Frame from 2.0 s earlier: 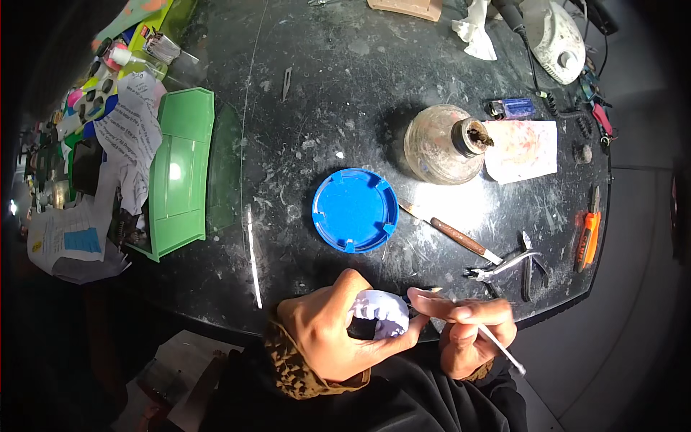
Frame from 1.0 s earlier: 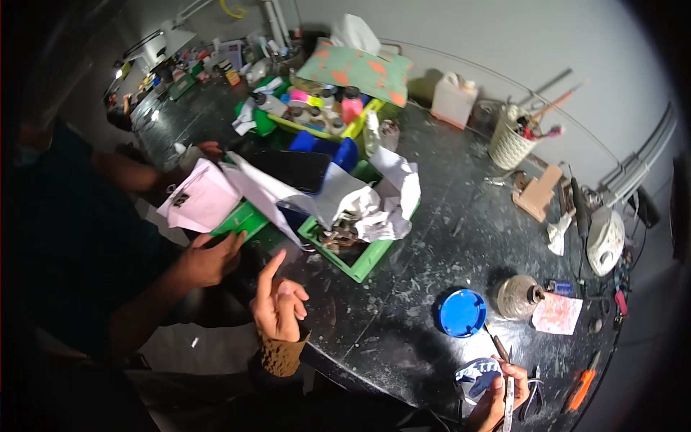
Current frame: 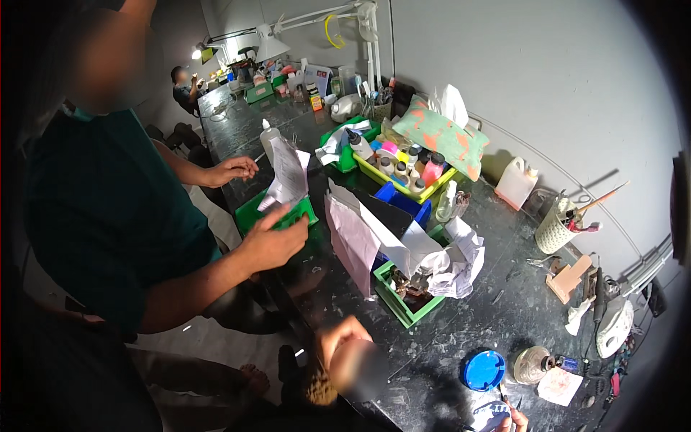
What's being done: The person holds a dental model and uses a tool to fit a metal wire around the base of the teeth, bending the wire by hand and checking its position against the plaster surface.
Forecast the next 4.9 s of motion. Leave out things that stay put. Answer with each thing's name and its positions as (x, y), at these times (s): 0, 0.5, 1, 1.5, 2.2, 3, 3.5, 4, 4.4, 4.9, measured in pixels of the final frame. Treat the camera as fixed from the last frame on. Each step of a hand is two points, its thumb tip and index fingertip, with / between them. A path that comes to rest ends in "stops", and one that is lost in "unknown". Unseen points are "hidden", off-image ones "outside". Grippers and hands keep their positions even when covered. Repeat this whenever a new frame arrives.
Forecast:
pale blue plaster dental model: (489, 415) (480, 426) (490, 422) (471, 419) (469, 424) (481, 424) (482, 414) (486, 410) outside (346, 429)
slim metal carving tool: (512, 419) (521, 424) (530, 428) outside outside outside outside outside outside (428, 351)
left hand: (359, 340)/(366, 342) (485, 431)/(504, 416) (486, 423)/(505, 400) outside/(494, 401) outside/(491, 407) outside/(507, 401) (473, 431)/(503, 396) (485, 423)/(504, 392) outside outside
right hand: (499, 423)/(499, 422) (494, 429)/(494, 428) (514, 427)/(522, 422) outside outside outside outside outside outside (444, 351)/(447, 325)

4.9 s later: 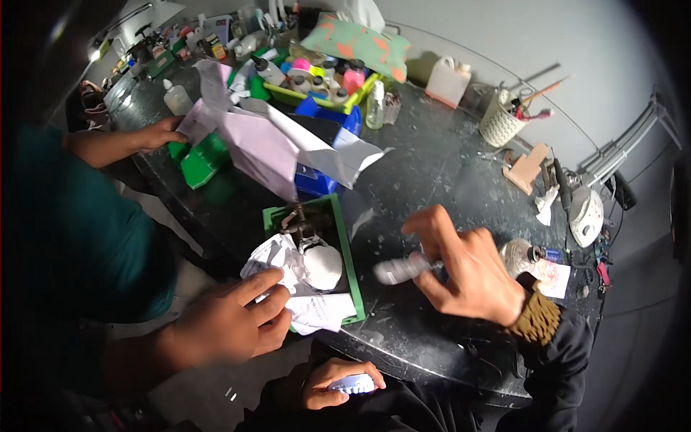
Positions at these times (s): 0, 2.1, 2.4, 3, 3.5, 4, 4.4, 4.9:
pale blue plaster dental model: (352, 384) (379, 307) (384, 305) (366, 327) (373, 332) stops
slim metal carving tool: (408, 268) (385, 144) (408, 166) (455, 138) (466, 155) (436, 124) (379, 92) (329, 64)
black smartphone: (310, 127) (329, 140) (360, 147) stops
white paper form with blue and yellow stickers: (318, 151) (331, 187) (359, 197) (374, 189) stops
blue plastic storage bin: (326, 135) (364, 138) (390, 151) (413, 160) stops
left hand: (344, 402)/(380, 384) (253, 185)/(317, 189) (259, 183)/(324, 192) (285, 292)/(276, 271) (374, 348)/(395, 329) (373, 347)/(395, 327) (369, 349)/(395, 327) (360, 351)/(391, 326)
right hand: (425, 263)/(419, 230) (387, 157)/(377, 150) (424, 180)/(414, 174) (458, 168)/(459, 156) (470, 182)/(469, 174) (444, 137)/(445, 135) (394, 90)/(398, 99) (336, 75)/(344, 74)

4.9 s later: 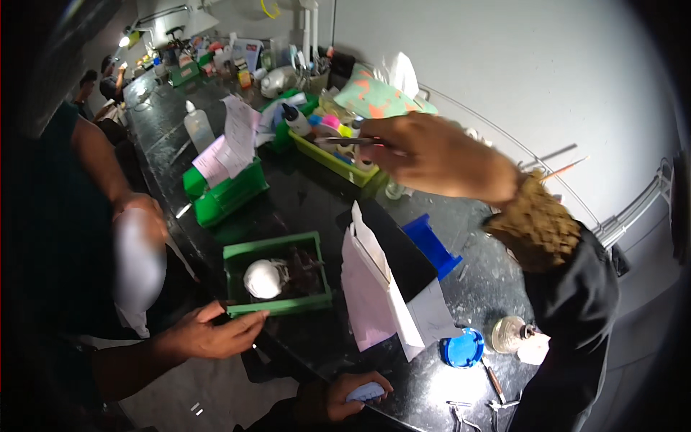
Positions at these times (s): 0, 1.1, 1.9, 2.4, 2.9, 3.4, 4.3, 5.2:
slim metal carving tool: (354, 141) (392, 210) (397, 221) (412, 204) (392, 166) (344, 164) (307, 178) (372, 154)
blue plastic storage bin: (430, 247) (371, 217) (375, 222) (380, 226) stops
left hand: (350, 409)/(380, 388) (355, 403)/(369, 384) (354, 402)/(373, 383) (357, 401)/(378, 383) (361, 397)/(383, 380) (366, 395)/(388, 377) (353, 382)/(375, 366) (368, 396)/(390, 389)
right hand: (361, 157)/(367, 153) (404, 229)/(398, 213) (406, 245)/(406, 225) (417, 211)/(415, 196) (397, 174)/(397, 166) (356, 171)/(347, 160) (318, 179)/(311, 173) (391, 157)/(389, 143)

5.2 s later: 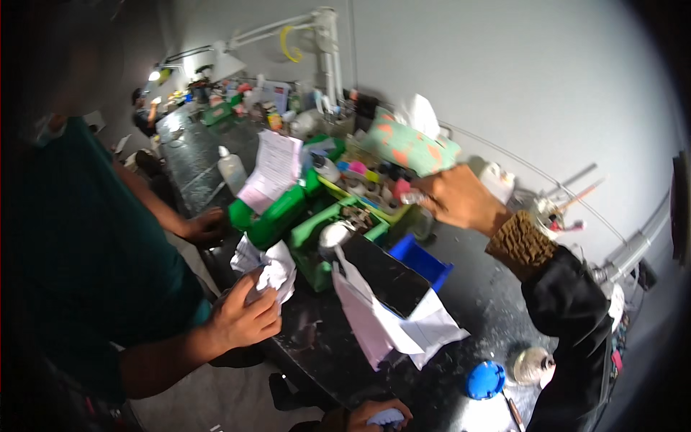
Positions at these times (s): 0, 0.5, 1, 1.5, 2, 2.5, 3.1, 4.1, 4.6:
pale blue plaster dental model: (385, 417) (383, 420) outside outside outside outside outside outside outside
slim metal carving tool: (417, 199) (542, 289) hidden outside outside outside outside outside outside
left hand: (394, 425)/(416, 421) (379, 431)/(401, 423) outside/(460, 419) outside/(507, 424) outside/(509, 430) outside/(506, 428) outside/(501, 426) (460, 401)/(473, 380) outside
right hand: (435, 202)/(433, 188) (553, 287)/(552, 271) unknown

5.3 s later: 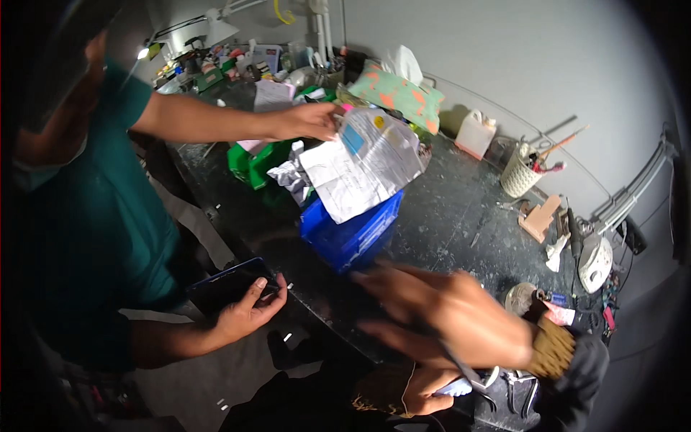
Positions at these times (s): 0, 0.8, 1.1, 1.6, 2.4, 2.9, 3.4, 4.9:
pale blue plaster dental model: (453, 388) (417, 378) (417, 380) (395, 362) (334, 212) (328, 221) stops
slim metal carving tool: (453, 359) (369, 187) (375, 193) (377, 202) (395, 158) (389, 141) (383, 122) (419, 136)
black smartphone: (232, 287) (298, 169) (348, 188) (350, 193) (350, 193) (349, 202) (349, 202) (354, 202)
white paper form with blue and yellow stickers: (362, 162) (362, 162) (362, 162) (362, 162) (364, 141) (369, 83) (340, 114) (394, 94)
left hand: (442, 400)/(470, 384) (410, 395)/(433, 379) (411, 394)/(433, 379) (387, 375)/(412, 359) (318, 210)/(360, 204) (314, 220)/(357, 213) (313, 220)/(354, 214) (315, 219)/(361, 213)
right hand: (379, 330)/(383, 299) (309, 179)/(333, 171) (353, 180)/(367, 180) (370, 166)/(374, 151) (379, 144)/(399, 138) (434, 79)/(426, 79) (363, 111)/(383, 72) (424, 142)/(414, 121)

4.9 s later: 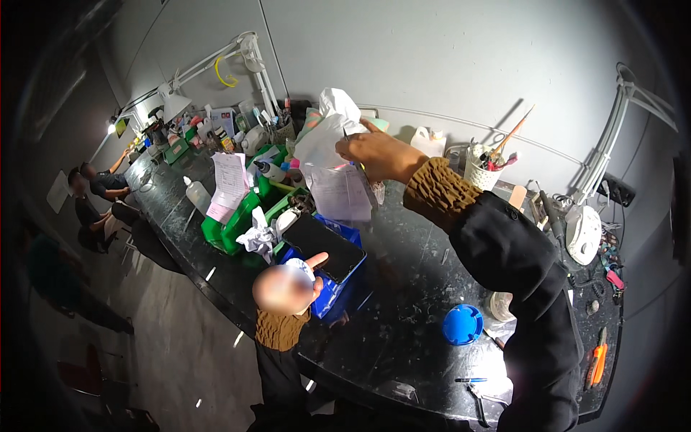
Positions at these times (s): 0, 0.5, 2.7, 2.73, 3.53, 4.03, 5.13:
pale blue plaster dental model: (299, 273) (299, 272) (179, 347) (187, 341) (227, 371) (351, 323) (421, 363)
slim metal carving tool: (362, 173) (379, 164) (244, 274) (256, 257) (417, 307) (444, 225) (563, 298)
black smartphone: (323, 247) (323, 247) (201, 307) (211, 298) (265, 316) (375, 232) (347, 223)
white paper form with blue and yellow stickers: (327, 140) (363, 167) (295, 339) stops
left hand: (281, 275)/(325, 259) (282, 277)/(325, 260) (171, 341)/(214, 320) (177, 336)/(223, 316) (206, 392)/(264, 344) (344, 332)/(375, 292) (415, 384)/(445, 329)
right hand: (368, 178)/(354, 160) (355, 153)/(370, 145) (280, 237)/(275, 232) (293, 223)/(290, 218) (336, 308)/(363, 299) (393, 230)/(412, 217) (544, 278)/(536, 311)

